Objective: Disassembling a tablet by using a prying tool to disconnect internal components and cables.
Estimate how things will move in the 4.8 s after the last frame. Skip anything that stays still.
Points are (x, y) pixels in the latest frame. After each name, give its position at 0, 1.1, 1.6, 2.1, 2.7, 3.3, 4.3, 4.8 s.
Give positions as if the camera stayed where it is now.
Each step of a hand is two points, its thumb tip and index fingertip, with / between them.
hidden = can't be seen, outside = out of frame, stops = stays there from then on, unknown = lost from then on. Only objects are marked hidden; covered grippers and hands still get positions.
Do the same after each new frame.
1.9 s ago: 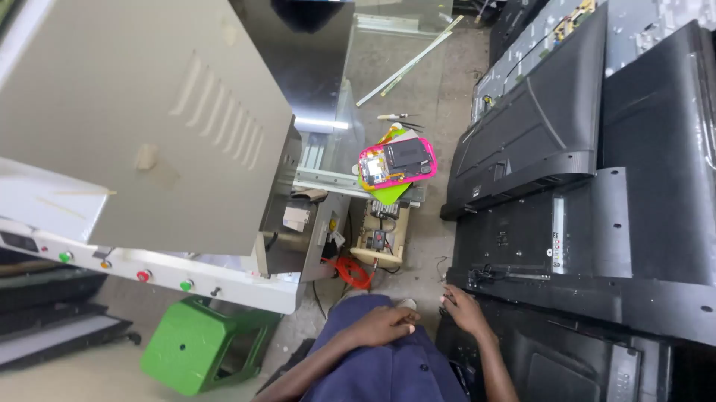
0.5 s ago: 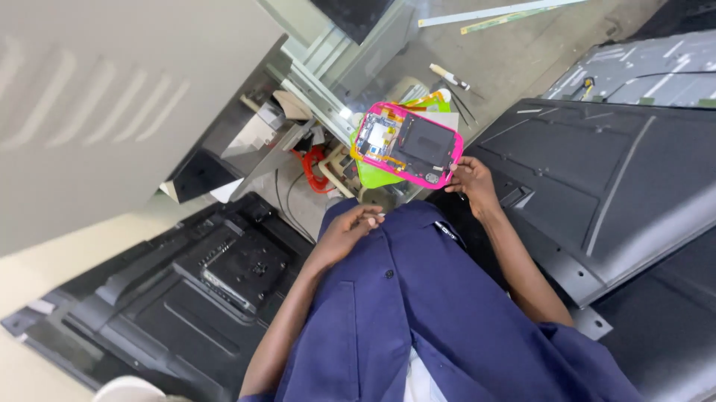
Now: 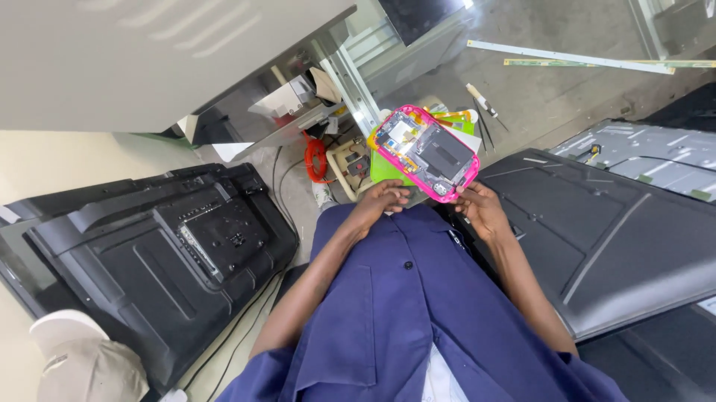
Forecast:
pink tablet with exposed circuit board: (426, 153) (396, 154) (381, 164) (380, 170) (365, 175) (346, 186) (354, 217) (306, 253)
silver LCD panel with orange ribbon cable: (464, 142) (447, 165) (426, 176) (433, 176) (429, 158) (542, 130) (527, 122) (527, 122)
left hand: (398, 194)/(403, 182) (385, 166)/(374, 143) (372, 174)/(364, 147) (369, 181)/(361, 155) (357, 188)/(346, 160) (338, 200)/(326, 173) (322, 238)/(319, 191) (250, 271)/(266, 209)
right hand: (457, 190)/(458, 183) (410, 217)/(416, 201) (446, 187)/(435, 179) (449, 184)/(434, 176) (469, 177)/(459, 168) (559, 160)/(554, 152) (475, 187)/(469, 176) (339, 273)/(333, 249)

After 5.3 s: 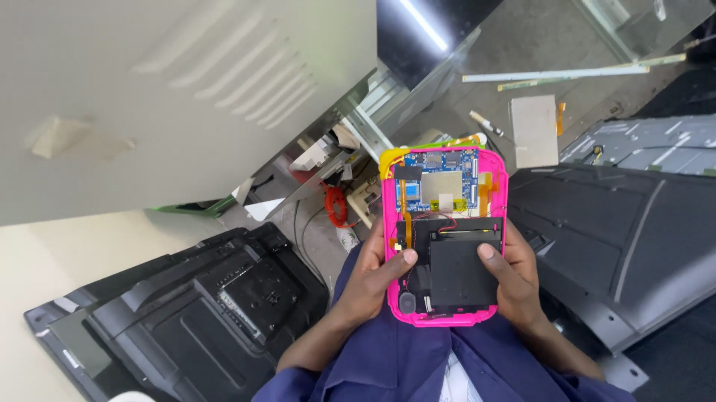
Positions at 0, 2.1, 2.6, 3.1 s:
pink tablet with exposed circuit board: (444, 236) (446, 172) stops
right hand: (484, 236)/(468, 221) (459, 183)/(474, 166) (459, 187)/(475, 169) (452, 189)/(475, 166)

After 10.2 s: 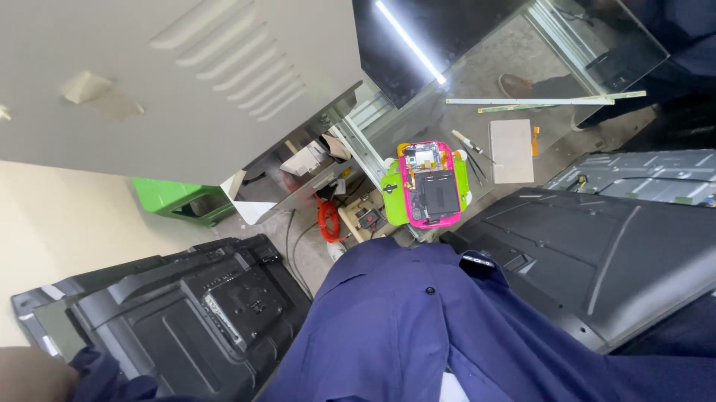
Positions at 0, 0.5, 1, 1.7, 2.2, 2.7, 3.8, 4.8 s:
pink tablet with exposed circuit board: (430, 183) (430, 183) (430, 183) (428, 182) (428, 183) (435, 188) (424, 195) (424, 202)

